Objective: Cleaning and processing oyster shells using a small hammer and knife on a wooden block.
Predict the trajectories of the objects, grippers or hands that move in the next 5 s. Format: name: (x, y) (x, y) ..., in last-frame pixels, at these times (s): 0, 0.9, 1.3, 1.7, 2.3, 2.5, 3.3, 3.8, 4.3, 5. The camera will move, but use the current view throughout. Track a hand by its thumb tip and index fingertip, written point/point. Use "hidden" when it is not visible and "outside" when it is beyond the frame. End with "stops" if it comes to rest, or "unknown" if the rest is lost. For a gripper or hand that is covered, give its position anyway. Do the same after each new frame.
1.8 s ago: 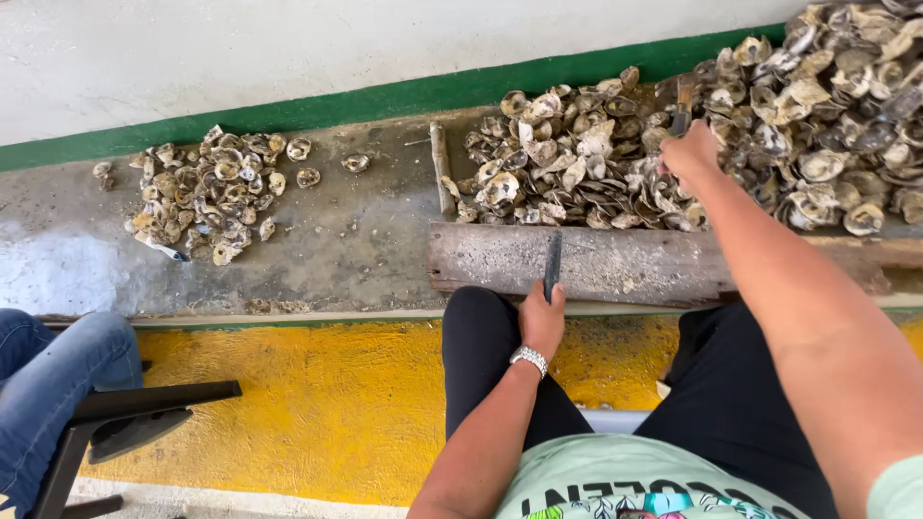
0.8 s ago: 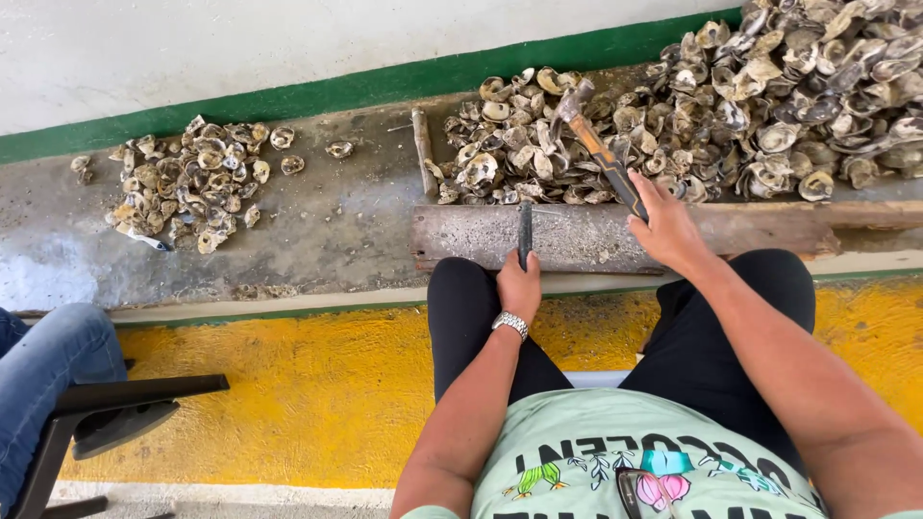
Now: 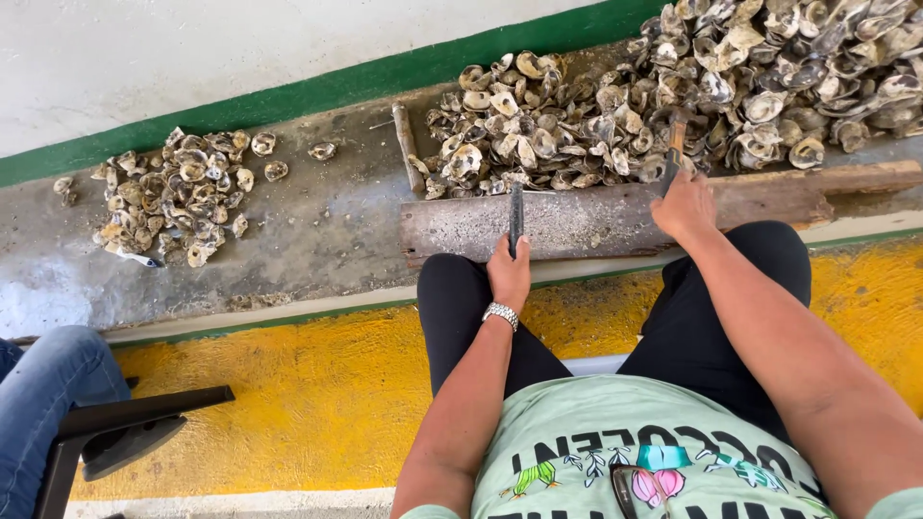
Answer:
claw hammer with orange and black handle: (674, 161) (677, 160) (677, 160) (679, 143) (643, 186) (641, 196) (606, 242) stops
dark flat knife-like tool: (516, 221) (501, 219) (523, 220) (533, 221) (527, 224) (527, 224) (537, 220) stops
small whitish oyster shell: hidden (567, 186) (553, 214) stops
right hand: (657, 201)/(684, 175) (575, 206)/(578, 204) (621, 195)/(632, 177) (661, 182)/(681, 161) (634, 236)/(633, 227) (634, 239)/(638, 232) (613, 278)/(621, 231) (606, 280)/(608, 229) stops

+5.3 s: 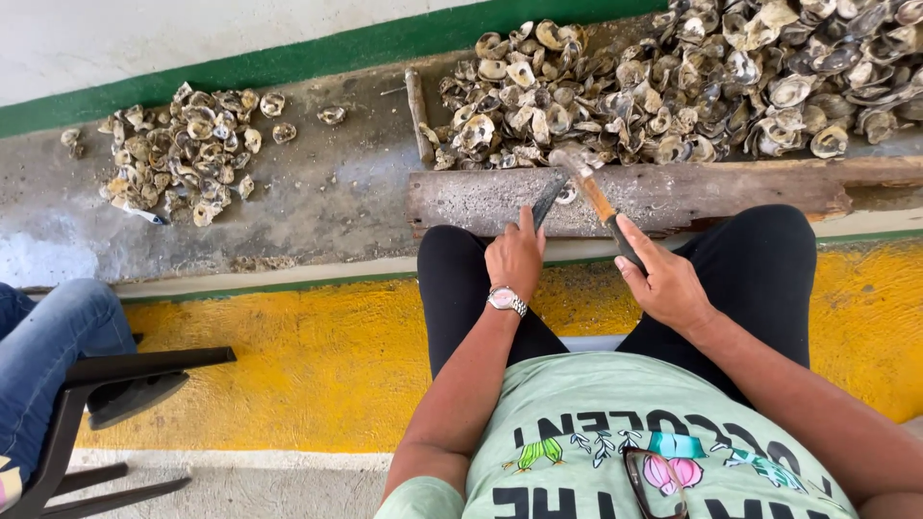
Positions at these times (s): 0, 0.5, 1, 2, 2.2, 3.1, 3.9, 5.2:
claw hammer with orange and black handle: (611, 222) (611, 225) (652, 169) (670, 147) stops
dark flat knife-like tool: (547, 200) (547, 200) (544, 205) (570, 205) (571, 206) (536, 204) (530, 212) (530, 209)
small whitish oyster shell: (565, 193) (565, 193) (565, 193) (602, 191) (606, 191) (614, 186) hidden hidden
left hand: (542, 229)/(523, 214) (542, 229)/(523, 213) (540, 230)/(523, 211) (562, 233)/(548, 211) (564, 234)/(550, 211) (540, 225)/(526, 215) (536, 224)/(528, 226) (535, 226)/(526, 231)
right hand: (616, 266)/(621, 216) (618, 264)/(620, 213) (648, 208)/(661, 164) (615, 188)/(609, 180) (609, 189)/(606, 179) (625, 187)/(624, 173) (474, 155)/(463, 151) (641, 152)/(647, 132)

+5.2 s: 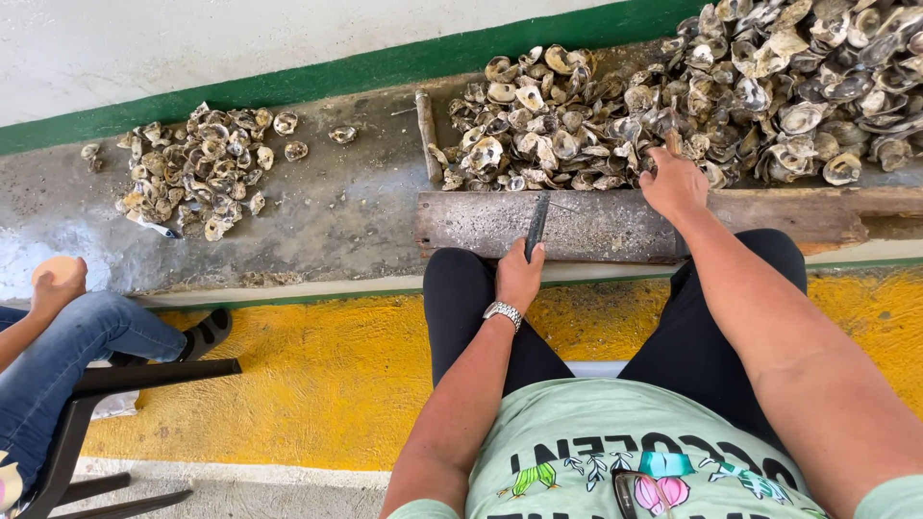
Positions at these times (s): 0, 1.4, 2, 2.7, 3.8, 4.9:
claw hammer with orange and black handle: (675, 148) (675, 148) (675, 173) (697, 185) (631, 234) (609, 244)
gray and white oyster shell: (645, 161) (592, 203) (573, 215) stops
left hand: (541, 244)/(533, 248) (539, 240)/(530, 238) stops
right hand: (647, 171)/(653, 151) (617, 201)/(606, 197) (665, 208)/(703, 176) (673, 218)/(676, 206) (630, 258)/(647, 258) (620, 268)/(632, 234)

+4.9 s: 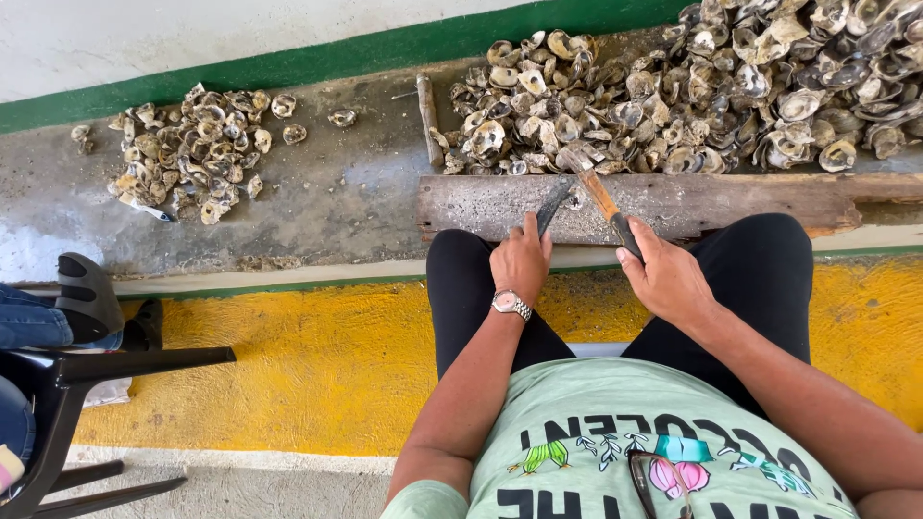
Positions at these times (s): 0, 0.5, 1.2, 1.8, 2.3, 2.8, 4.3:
claw hammer with orange and black handle: (617, 221) (616, 222) (618, 223) (617, 228) (615, 231) (615, 228) (680, 141)
right hand: (621, 252)/(634, 218) (620, 253)/(633, 219) (620, 254)/(633, 220) (622, 258)/(631, 227) (620, 260)/(630, 228) (616, 254)/(629, 220) (614, 194)/(618, 180)

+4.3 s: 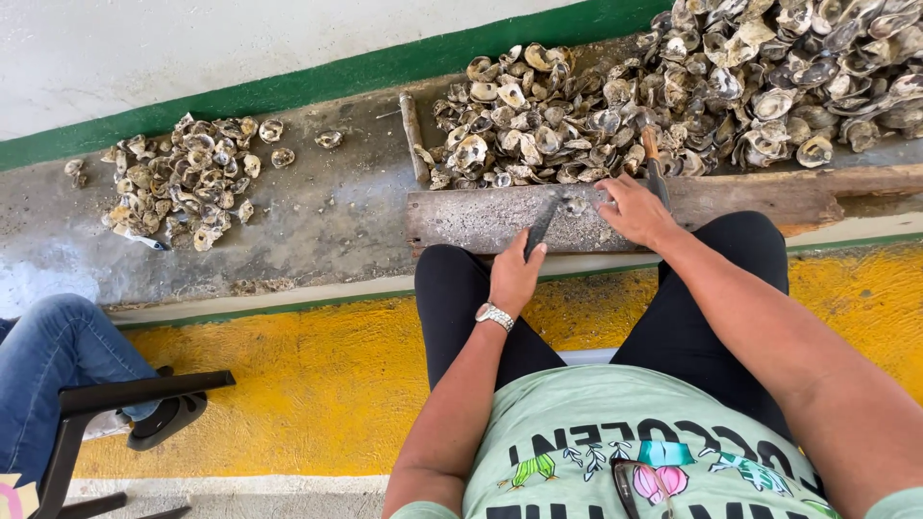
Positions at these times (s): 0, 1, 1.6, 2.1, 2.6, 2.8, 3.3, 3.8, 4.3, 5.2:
claw hammer with orange and black handle: (653, 169) (653, 169) (653, 169) (653, 169) (653, 169) (653, 169) (653, 169) (653, 169) (653, 169) (649, 212)
dark flat knife-like tool: (541, 225) (522, 218) (514, 218) (515, 220) (515, 220) (516, 219) (517, 219) (516, 217) (514, 217) (523, 220)
gray and white oyster shell: (574, 205) (588, 201) (243, 73) hidden hidden hidden hidden hidden hidden hidden
round gray oyster shell: hidden hidden hidden hidden hidden hidden (629, 136) (600, 176) (568, 220) (568, 220)
left hand: (543, 245)/(531, 229) (529, 239)/(519, 233) (524, 237)/(520, 249) stops
right hand: (599, 202)/(603, 188) (601, 200)/(601, 198) (433, 123)/(429, 100) (626, 178)/(619, 175) (632, 167)/(627, 166) (631, 166)/(626, 165) (637, 144)/(633, 137) (582, 214)/(573, 201) (645, 219)/(674, 185) (646, 242)/(646, 244)

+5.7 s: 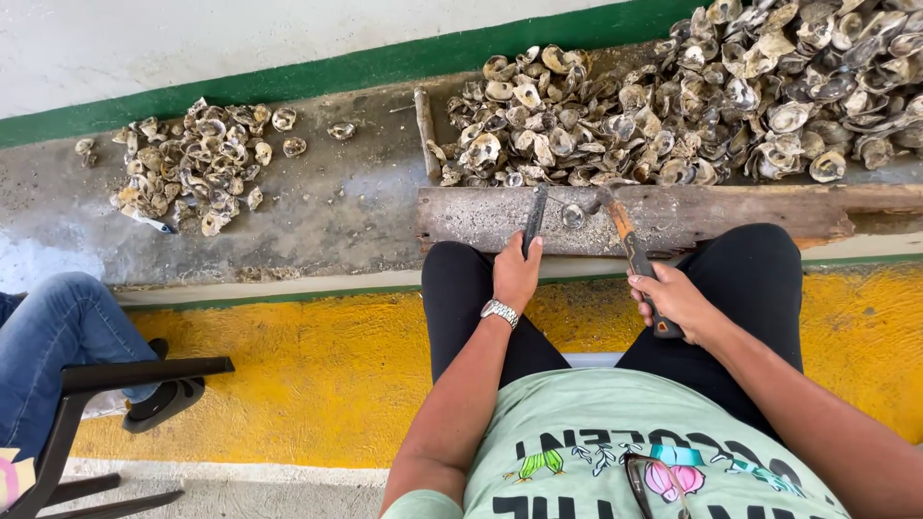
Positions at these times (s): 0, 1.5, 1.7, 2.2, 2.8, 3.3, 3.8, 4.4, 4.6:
claw hammer with orange and black handle: (636, 249) (633, 232) (635, 232) (633, 230) (630, 236) (648, 229) (647, 229) (639, 231) (631, 234)
dark flat knife-like tool: (534, 221) (563, 218) (569, 216) stops
left hand: (538, 238)/(528, 237) (557, 242)/(542, 227) (562, 243)/(546, 224) stops
right hand: (630, 279)/(631, 284) (630, 272)/(635, 275) (636, 277)/(642, 268) (644, 280)/(647, 257) (637, 280)/(642, 256) (645, 278)/(654, 250) (641, 277)/(648, 250) (641, 280)/(650, 252) (633, 281)/(640, 261)

